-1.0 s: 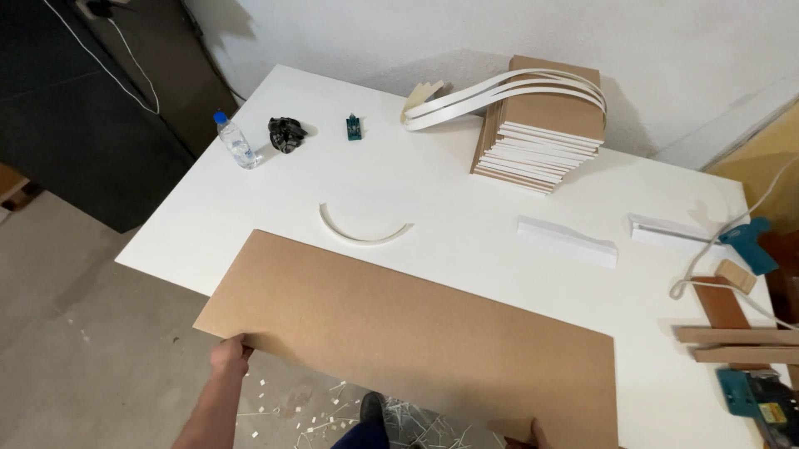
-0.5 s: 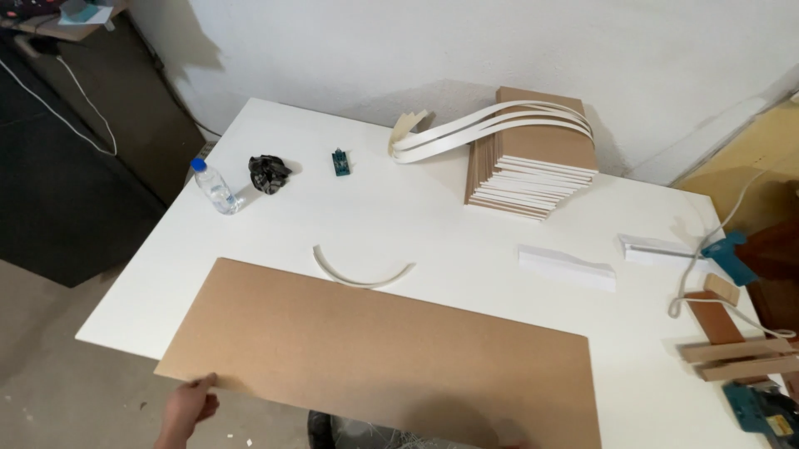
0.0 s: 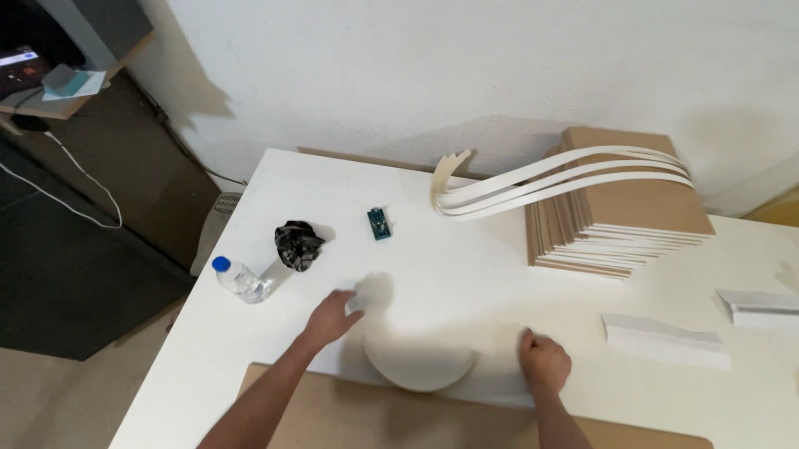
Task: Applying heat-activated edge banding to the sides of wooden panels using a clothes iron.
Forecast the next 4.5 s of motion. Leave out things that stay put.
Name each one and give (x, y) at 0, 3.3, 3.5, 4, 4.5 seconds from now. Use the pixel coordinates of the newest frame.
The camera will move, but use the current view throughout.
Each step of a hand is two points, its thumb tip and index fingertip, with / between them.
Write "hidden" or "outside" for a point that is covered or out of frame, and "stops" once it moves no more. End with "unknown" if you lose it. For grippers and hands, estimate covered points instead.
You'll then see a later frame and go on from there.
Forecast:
long MDF panel with white banded edge: (437, 424) outside (314, 404) (240, 227) (278, 222)
left hand: (362, 312)/(354, 294) outside outside (74, 195)/(78, 196) (158, 208)/(161, 216)
right hand: (531, 333)/(531, 351) outside outside (472, 272)/(476, 275) (445, 252)/(455, 265)

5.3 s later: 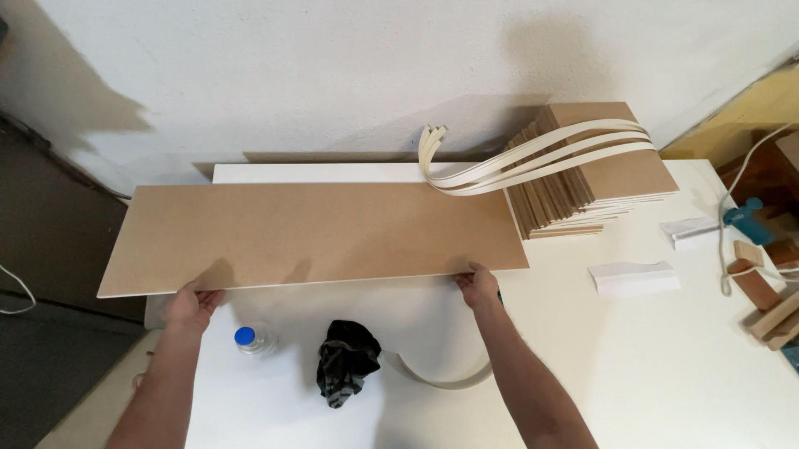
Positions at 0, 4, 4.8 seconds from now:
left hand: (202, 274)/(203, 280) (776, 308)/(757, 302) outside
right hand: (471, 262)/(470, 267) outside outside

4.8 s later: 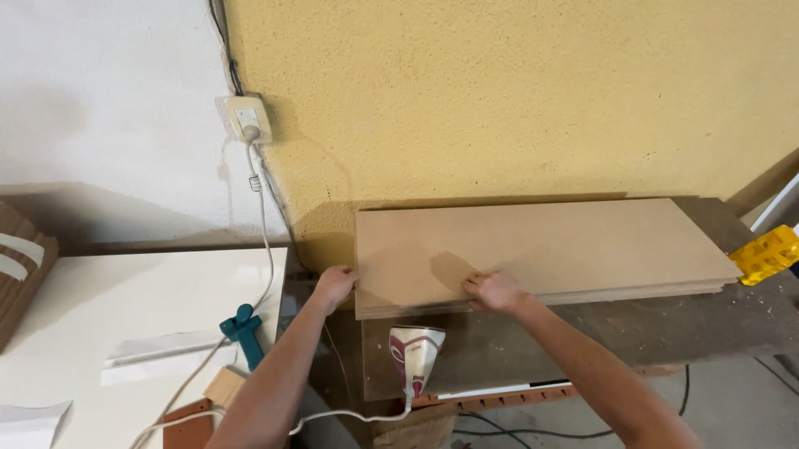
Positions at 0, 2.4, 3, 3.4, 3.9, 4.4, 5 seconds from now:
plain brown MDF panel: (537, 249) hidden hidden hidden hidden outside outside

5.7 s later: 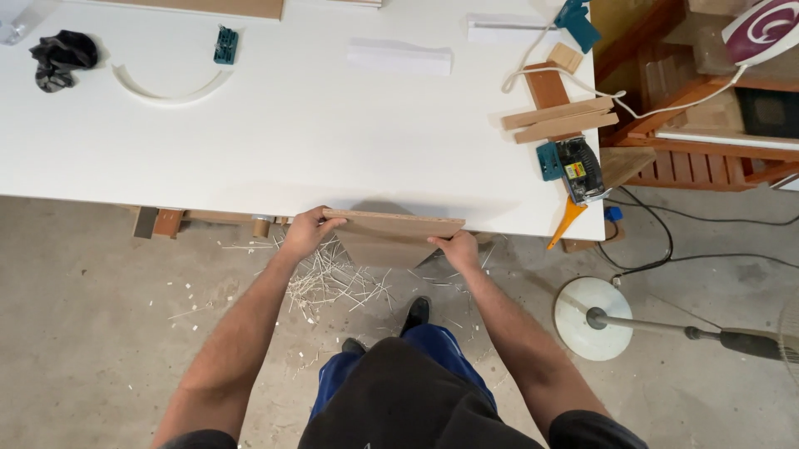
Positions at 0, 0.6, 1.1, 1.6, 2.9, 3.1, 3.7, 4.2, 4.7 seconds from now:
plain brown MDF panel: (391, 239) (391, 236) (395, 223) stops
short white edge banding strip: hidden hidden hidden hidden (162, 93) (180, 43) (405, 134) (411, 172) (397, 194)
left hand: (344, 222)/(337, 219) (342, 211)/(333, 208) (315, 285)/(310, 294) unknown
right hand: (432, 241)/(443, 247) (446, 230)/(450, 231) (469, 276)/(467, 293) (454, 186)/(458, 199) (448, 188)/(455, 193) (453, 168)/(455, 174) (454, 138)/(453, 128) (483, 176)/(478, 175) (462, 194)/(461, 194)

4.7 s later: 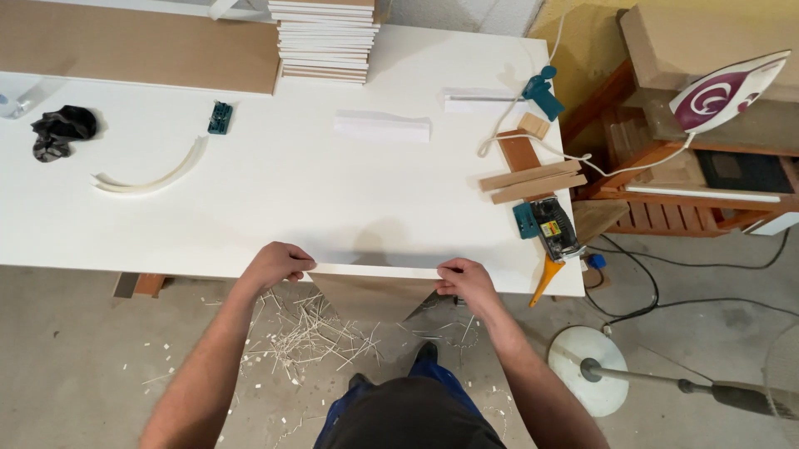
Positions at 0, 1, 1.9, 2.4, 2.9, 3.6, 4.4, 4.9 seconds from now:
short white edge banding strip: (375, 271) (372, 271) (373, 273) (369, 291) (372, 279) (361, 270) (352, 269) (346, 269)
folded white paper sheet: (382, 125) (382, 125) (382, 125) (382, 125) (418, 153) (422, 273) (386, 275) (376, 276)
left hand: (310, 266)/(309, 262) (312, 267)/(311, 260) (328, 297)/(341, 272) (331, 315)/(337, 286) (329, 302)/(341, 277) (338, 294)/(341, 267) (338, 295)/(345, 274) (338, 296)/(344, 273)
right hand: (438, 271)/(437, 268) (436, 272)/(437, 270) (457, 205)/(456, 214) (420, 120)/(426, 135) (454, 146)/(461, 152) (486, 271)/(491, 277) (434, 274)/(431, 272) (421, 278)/(417, 273)

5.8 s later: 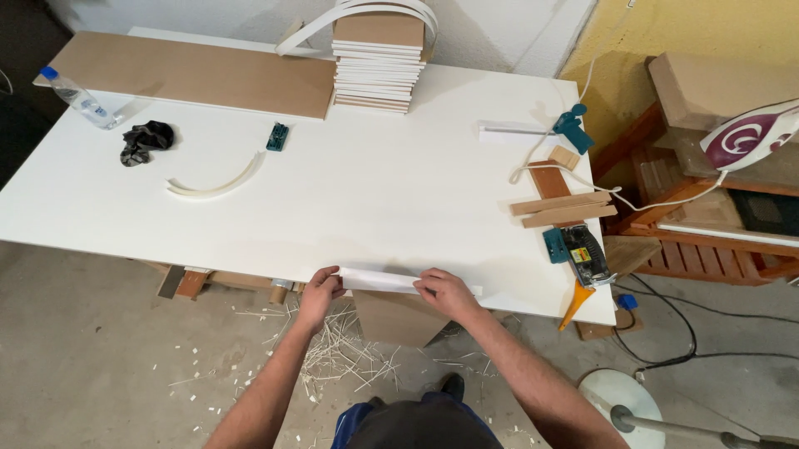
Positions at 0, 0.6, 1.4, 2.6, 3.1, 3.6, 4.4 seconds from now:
folded white paper sheet: (393, 282) (418, 281) (438, 283) (433, 284) (435, 283) (443, 287) hidden
left hand: (335, 280)/(338, 268) (382, 282)/(390, 280) (397, 285)/(404, 283) (395, 284)/(406, 282) (398, 285)/(408, 283) (440, 293)/(446, 290) unknown
right hand: (420, 289)/(417, 287) (425, 281)/(422, 277) (479, 285)/(485, 278) (469, 295)/(467, 289) (464, 296)/(463, 290) (464, 294)/(468, 296) (708, 173)/(733, 174)

